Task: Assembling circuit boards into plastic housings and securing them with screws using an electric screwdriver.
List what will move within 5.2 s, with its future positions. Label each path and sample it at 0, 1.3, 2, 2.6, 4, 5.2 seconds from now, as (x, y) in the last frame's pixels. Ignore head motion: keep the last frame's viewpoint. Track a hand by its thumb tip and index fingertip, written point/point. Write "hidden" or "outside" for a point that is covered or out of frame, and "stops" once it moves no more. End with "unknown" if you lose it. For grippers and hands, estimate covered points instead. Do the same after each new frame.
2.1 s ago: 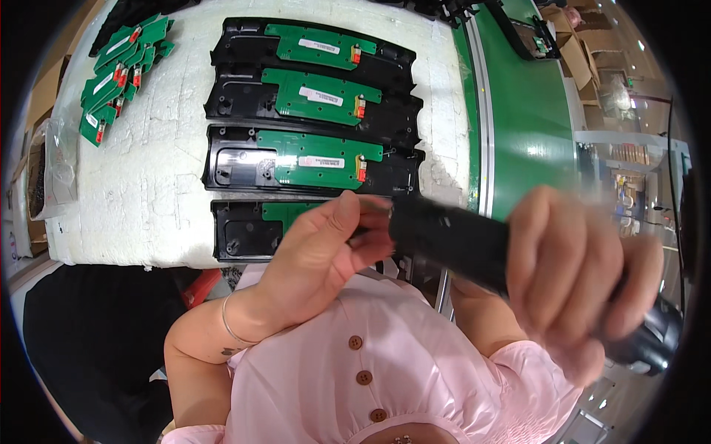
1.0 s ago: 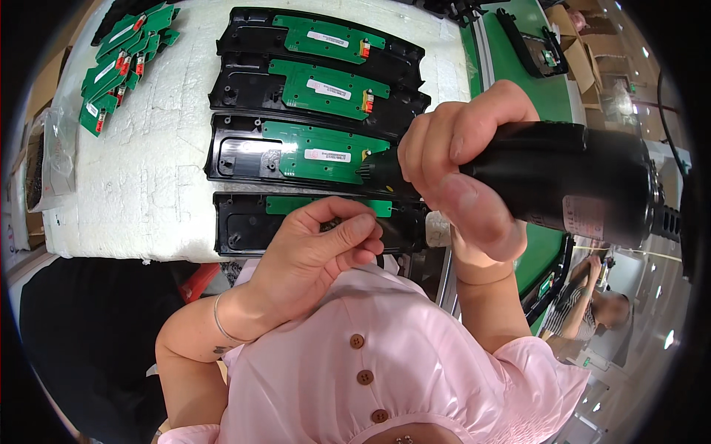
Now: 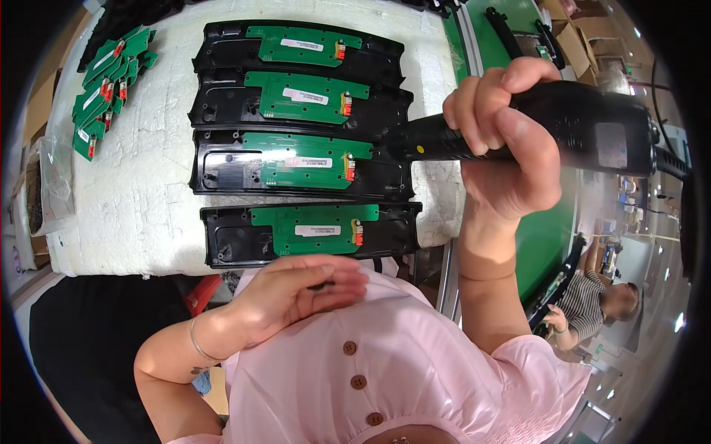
black electric screwdriver: (517, 131) (535, 159) (528, 268) (462, 137) (470, 293) (498, 248)
left hand: (334, 260)/(360, 264) (345, 212)/(362, 200) (321, 206)/(342, 209) (321, 216)/(360, 214) (276, 208)/(315, 201) (272, 203)/(295, 198)
right hand: (513, 117)/(510, 71) (581, 194)/(607, 141) (582, 375)/(633, 311) (441, 128)/(427, 43) (505, 435)/(617, 367) (592, 382)/(663, 310)

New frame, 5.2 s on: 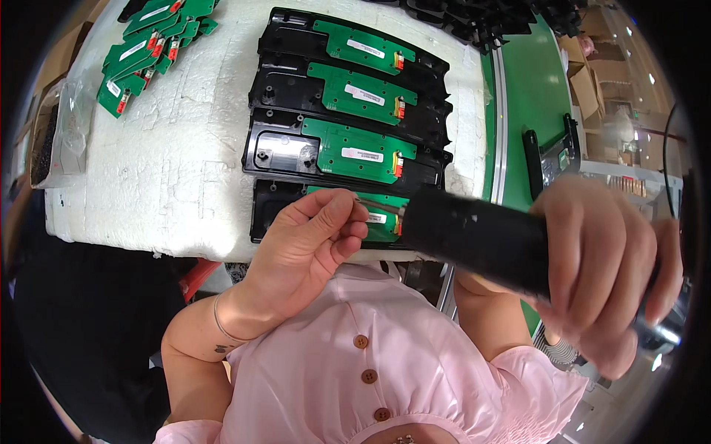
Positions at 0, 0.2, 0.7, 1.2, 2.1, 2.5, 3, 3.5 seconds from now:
black electric screwdriver: (539, 255) (538, 262) (508, 108) (498, 95) (535, 198) (498, 79) (481, 53) (544, 227)
handful of small black screws: hidden hidden hidden (332, 221) (370, 224) (348, 220) (320, 215) hidden
left hand: (332, 198)/(354, 197) (337, 192)/(360, 196) (360, 211)/(390, 208) (361, 212)/(375, 209) (359, 180)/(396, 180) (352, 205)/(384, 212) (353, 207)/(372, 204) (329, 178)/(348, 167)
right hand: (600, 343)/(642, 297) (586, 371)/(633, 310) (488, 106)/(477, 48) (449, 95)/(448, 54) (565, 260)/(632, 194) (475, 67)/(460, 26) (417, 33)/(430, 16) (607, 342)/(654, 271)

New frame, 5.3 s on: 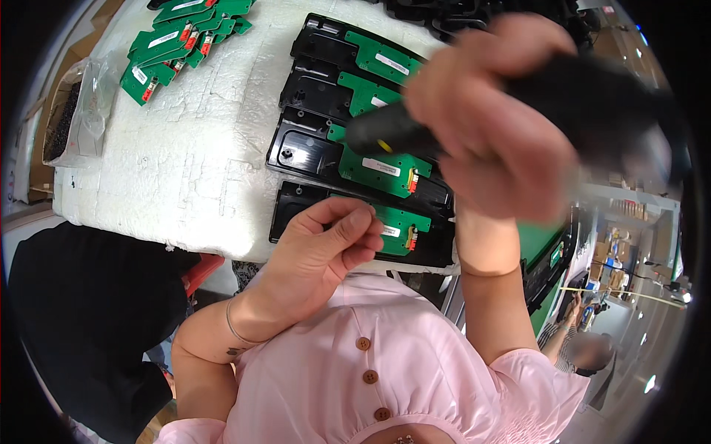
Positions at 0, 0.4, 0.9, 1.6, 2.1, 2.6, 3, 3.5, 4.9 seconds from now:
black electric screwdriver: (511, 113) (533, 296) (509, 271) (509, 271) (522, 323) (531, 311) (537, 307) (530, 316) (517, 230)
handful of small black screws: hidden hidden hidden hidden (361, 287) (359, 288) hidden hidden (344, 261)
left hand: (354, 215)/(368, 209) (364, 215)/(384, 219) (379, 271)/(398, 262) (365, 264)/(391, 267) (371, 265)/(393, 270) (365, 264)/(383, 271) (373, 248)/(383, 254) (373, 243)/(381, 246) (373, 257)/(385, 248)
right hand: (470, 132)/(505, 73) (574, 391)/(613, 344) (506, 276)/(531, 227) (482, 282)/(513, 241) (521, 391)/(565, 355) (527, 376)/(571, 339) (552, 371)/(590, 335) (556, 382)/(584, 355) (486, 236)/(502, 195)

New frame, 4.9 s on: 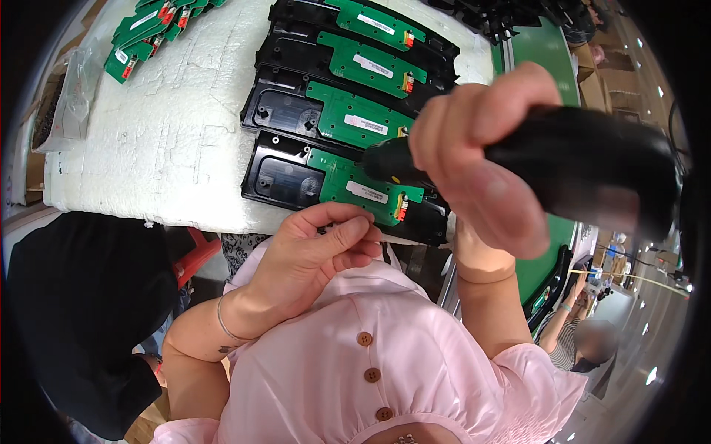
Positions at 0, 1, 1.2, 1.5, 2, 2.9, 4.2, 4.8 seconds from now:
black electric screwdriver: (522, 164) (477, 127) (492, 99) (440, 104) (612, 342) (480, 269) (506, 277) (522, 277)
handful of small black screws: (324, 230) (341, 256) hidden hidden hidden (312, 251) (346, 268) hidden
left hand: (356, 223)/(372, 214) (346, 229)/(373, 233) (338, 227)/(351, 231) (323, 220)/(334, 212) (314, 197)/(328, 197) (341, 246)/(357, 243) (346, 237)/(374, 239) (344, 240)/(356, 232)
right hand: (484, 175)/(498, 119) (406, 146)/(407, 60) (317, 146)/(341, 99) (332, 149)/(352, 106) (556, 401)/(591, 350) (407, 281)/(450, 222) (491, 304)/(530, 248) (444, 286)/(469, 250)

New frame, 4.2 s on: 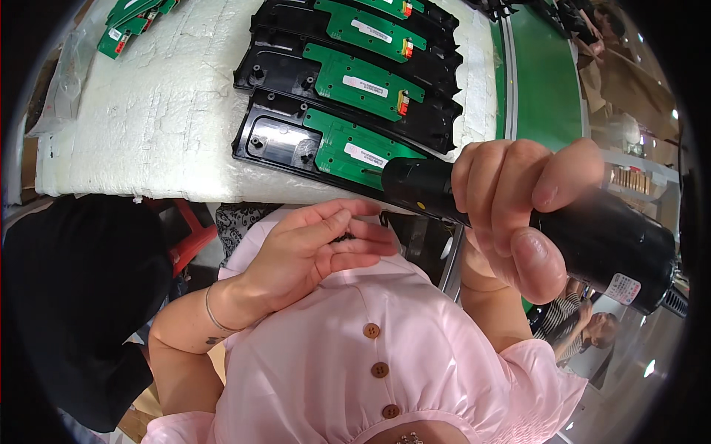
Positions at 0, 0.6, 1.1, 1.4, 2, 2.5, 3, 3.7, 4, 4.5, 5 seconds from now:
black electric screwdriver: (531, 220) (544, 227) (620, 327) (616, 312) (557, 225) (550, 207) (596, 267) (586, 192) (564, 168) (556, 158) (562, 265)
handful of small black screws: (344, 238) hidden hidden hidden (374, 237) (346, 218) hidden hidden hidden (334, 204) (350, 217)
left hand: (344, 203)/(373, 207) (341, 205)/(354, 199) (334, 182)/(347, 178) (341, 183)/(354, 187) (382, 207)/(403, 215) (377, 222)/(385, 220) (374, 190)/(388, 190) (377, 206)/(400, 206) (369, 204)/(389, 206) (367, 197)/(380, 196) (371, 180)/(386, 187)
right hand: (516, 254)/(554, 185) (462, 230)/(487, 188) (592, 381)/(613, 354) (592, 384)/(609, 346) (553, 246)/(582, 204) (519, 221)/(549, 179) (592, 307)/(614, 260) (582, 196)/(594, 146) (549, 162)/(556, 108) (525, 155)/(540, 114) (580, 360)/(623, 315)

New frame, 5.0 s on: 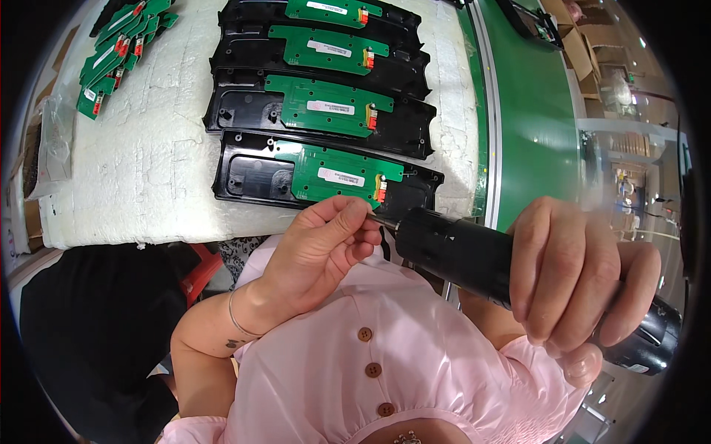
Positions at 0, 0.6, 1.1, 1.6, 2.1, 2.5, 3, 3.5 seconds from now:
black electric screwdriver: (535, 280) (525, 163) (516, 144) (540, 274) (545, 191) (549, 179) (542, 166) (551, 145)
handful of small black screws: (335, 240) (356, 252) (328, 226) (351, 229) (371, 232) (360, 212) (341, 191) (338, 191)
left hand: (347, 204)/(364, 208) (360, 216)/(388, 225) (357, 217)/(368, 214) (353, 200)/(368, 205) (377, 201)/(404, 204) (360, 186)/(389, 188) (329, 165)/(360, 157) (328, 163)/(359, 160)
right hand: (555, 378)/(605, 330) (516, 162)/(521, 105) (483, 143)/(498, 96) (567, 370)/(614, 322) (554, 199)/(566, 154) (557, 181)/(566, 136) (539, 169)/(547, 129) (561, 144)/(559, 106)

